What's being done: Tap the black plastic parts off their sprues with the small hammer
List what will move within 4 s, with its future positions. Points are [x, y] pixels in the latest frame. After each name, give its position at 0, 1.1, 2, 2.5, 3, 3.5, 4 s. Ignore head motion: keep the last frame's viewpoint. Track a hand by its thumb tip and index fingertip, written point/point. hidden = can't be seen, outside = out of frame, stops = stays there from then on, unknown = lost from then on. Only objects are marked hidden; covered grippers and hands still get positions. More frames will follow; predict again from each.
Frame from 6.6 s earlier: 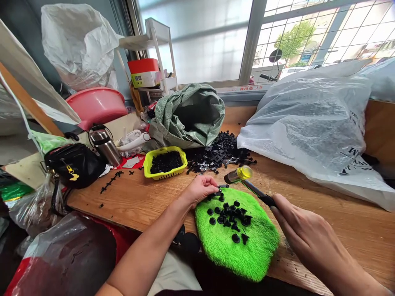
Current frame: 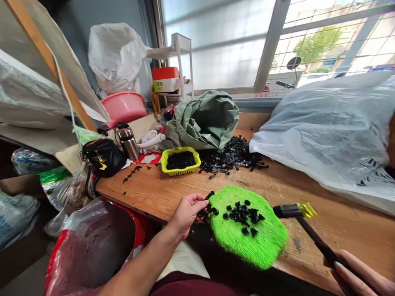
small hammer with black and yellow head: hidden [280, 217] [259, 219] [310, 221] [304, 219] hidden hidden
black plastic sprue with parts: [207, 209] [215, 217] [211, 212] [217, 187] [220, 190] stops
left hand: [212, 199]/[206, 202] [216, 210]/[218, 210] [213, 201]/[216, 204] [221, 190]/[219, 188] [225, 192]/[221, 189] stops

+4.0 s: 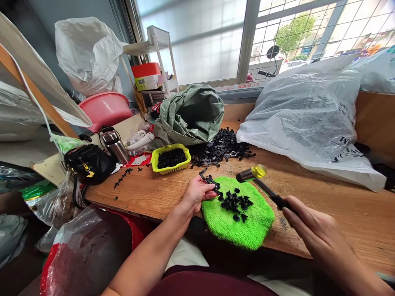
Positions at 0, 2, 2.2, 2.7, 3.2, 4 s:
left hand: [217, 186]/[210, 182] [210, 166]/[209, 162] [201, 162]/[204, 164] [184, 185]/[195, 182] [223, 214]/[220, 197] [217, 201]/[216, 203]

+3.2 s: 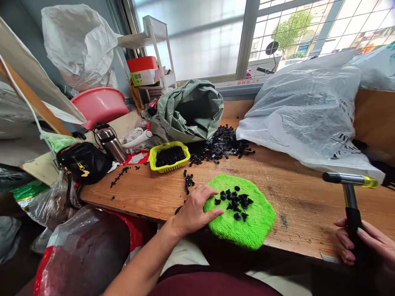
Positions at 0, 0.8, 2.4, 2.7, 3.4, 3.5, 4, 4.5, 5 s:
small hammer with black and yellow head: [352, 203] [352, 203] hidden hidden [301, 194] [266, 186] [248, 194] [242, 191] [246, 191]
black plastic sprue with parts: [188, 181] [188, 181] [210, 175] [215, 184] [219, 186] [217, 186] [218, 190] [219, 189] [219, 186]
left hand: [224, 213]/[221, 196] [219, 200]/[217, 202] [214, 179]/[212, 177] [221, 182]/[217, 182] [218, 184]/[218, 183] [218, 184]/[218, 183] [219, 184]/[222, 181] [219, 184]/[222, 182] [221, 188]/[219, 180]

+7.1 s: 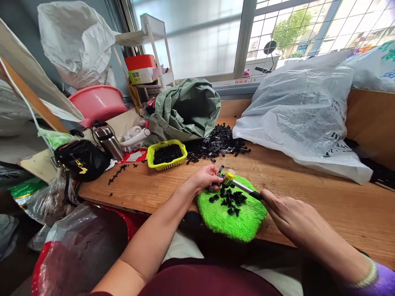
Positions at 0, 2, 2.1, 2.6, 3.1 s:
small hammer with black and yellow head: [245, 188] [262, 206] [259, 205] [244, 185] [250, 196]
black plastic sprue with parts: [218, 178] [203, 205] stops
left hand: [226, 182]/[217, 175] [207, 196]/[209, 195] [207, 196]/[209, 195] [206, 195]/[207, 196] [205, 194]/[207, 198]
right hand: [269, 200]/[267, 207] [288, 226]/[274, 222] [284, 221]/[271, 222] [267, 208]/[256, 205] [274, 214]/[261, 212]

